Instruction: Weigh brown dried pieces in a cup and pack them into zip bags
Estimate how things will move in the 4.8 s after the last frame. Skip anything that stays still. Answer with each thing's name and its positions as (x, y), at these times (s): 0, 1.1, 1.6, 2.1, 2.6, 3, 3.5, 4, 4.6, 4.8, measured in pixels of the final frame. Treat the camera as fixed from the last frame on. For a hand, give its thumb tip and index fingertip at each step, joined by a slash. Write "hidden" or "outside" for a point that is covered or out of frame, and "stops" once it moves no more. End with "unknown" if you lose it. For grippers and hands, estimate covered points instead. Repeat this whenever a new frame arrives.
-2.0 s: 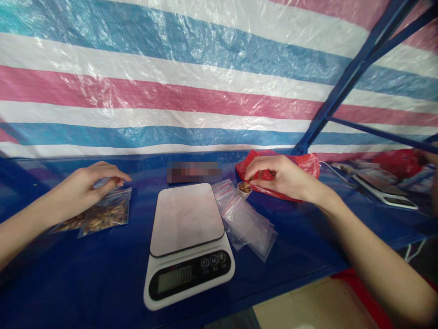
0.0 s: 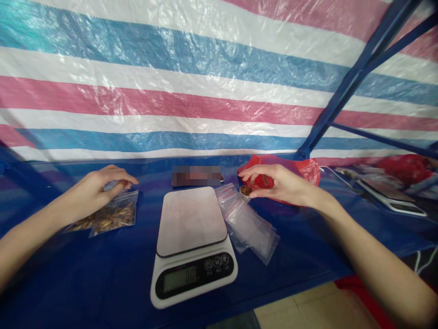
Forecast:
small clear plastic cup: (245, 194) (245, 194) (245, 194) (246, 192) (201, 198) (195, 206) stops
left hand: (130, 183)/(136, 187) (129, 181)/(138, 185) (129, 181)/(138, 186) (129, 182)/(138, 187) (132, 183)/(141, 187) (132, 183)/(141, 188) (128, 182)/(137, 183) (118, 186)/(128, 185) (125, 182)/(132, 187) (127, 183)/(134, 188)
right hand: (248, 196)/(240, 180) (241, 277)/(222, 260) (243, 226)/(231, 226) (245, 194)/(240, 174) (201, 200)/(194, 172) (215, 184)/(212, 157) (237, 171)/(230, 162) (237, 170)/(229, 164) (229, 192)/(232, 192) (235, 226)/(237, 215)

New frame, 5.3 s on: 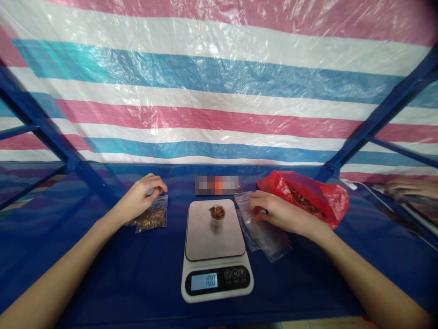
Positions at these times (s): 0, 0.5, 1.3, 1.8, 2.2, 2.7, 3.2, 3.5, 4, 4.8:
small clear plastic cup: (217, 218) (217, 218) (217, 218) (217, 218) (217, 218) (217, 218) (217, 218) (217, 218) (211, 199) (175, 188)
clear zip bag: (269, 234) (261, 218) (218, 156) (195, 169) (206, 161) (206, 169) (182, 190) (186, 195) (187, 197) (151, 208)
left hand: (161, 187)/(166, 194) (160, 184)/(166, 191) (223, 153)/(223, 161) (205, 160)/(196, 166) (202, 159)/(211, 156) (206, 166)/(217, 161) (189, 181)/(196, 182) (193, 192)/(193, 196) (193, 195)/(196, 196) (192, 193)/(191, 190)
right hand: (253, 216)/(254, 219) (259, 198)/(256, 207) (215, 141)/(215, 147) (198, 160)/(202, 163) (210, 166)/(199, 166) (211, 180)/(203, 179) (230, 177)/(218, 173) (221, 231)/(221, 203) (209, 209)/(208, 196) (188, 184)/(180, 182)

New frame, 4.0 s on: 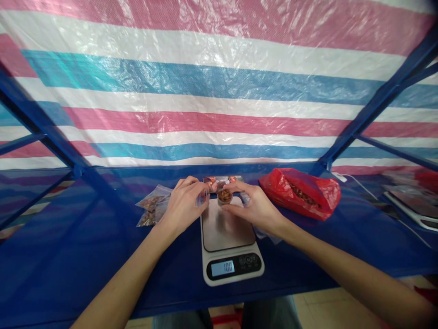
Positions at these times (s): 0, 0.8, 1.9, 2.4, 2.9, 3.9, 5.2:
small clear plastic cup: (224, 197) (194, 189) (287, 214) stops
clear zip bag: (202, 196) (172, 208) (202, 205) (233, 200) (237, 198) (240, 209) (138, 213)
left hand: (204, 194)/(208, 196) (204, 192)/(203, 190) (214, 184)/(207, 189) (234, 178)/(224, 180) (227, 181)/(226, 188) (237, 189)/(235, 195) (151, 192)/(153, 188)
right hand: (222, 206)/(220, 194) (204, 185)/(195, 184) (283, 215)/(283, 214) (235, 181)/(240, 195) (243, 181)/(246, 194) (238, 192)/(241, 199) (293, 208)/(286, 194)

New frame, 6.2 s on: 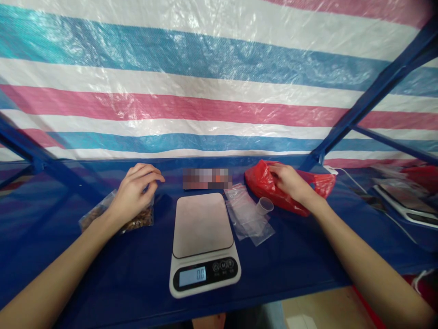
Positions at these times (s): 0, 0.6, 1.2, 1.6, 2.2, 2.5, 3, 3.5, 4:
small clear plastic cup: (264, 207) (264, 207) (264, 207) (264, 207) (261, 212) (254, 205) (251, 198) stops
right hand: (271, 176)/(261, 178) (276, 166)/(276, 168) (267, 200)/(267, 200) (265, 201)/(265, 202) (259, 204)/(258, 207) (250, 198)/(249, 202) (248, 189)/(248, 193) (254, 186)/(250, 190) (258, 184)/(251, 187)

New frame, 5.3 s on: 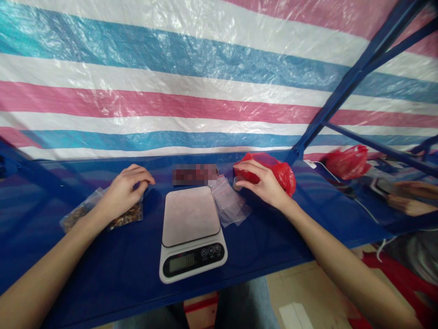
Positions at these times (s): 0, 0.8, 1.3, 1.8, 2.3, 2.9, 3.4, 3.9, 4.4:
right hand: (238, 181)/(234, 169) (257, 176)/(250, 174) (257, 171)/(250, 173) (260, 167)/(255, 169) (261, 163)/(258, 163) (241, 180)/(239, 184) (241, 181)/(234, 186) (237, 176)/(234, 179) (259, 174)/(254, 170)

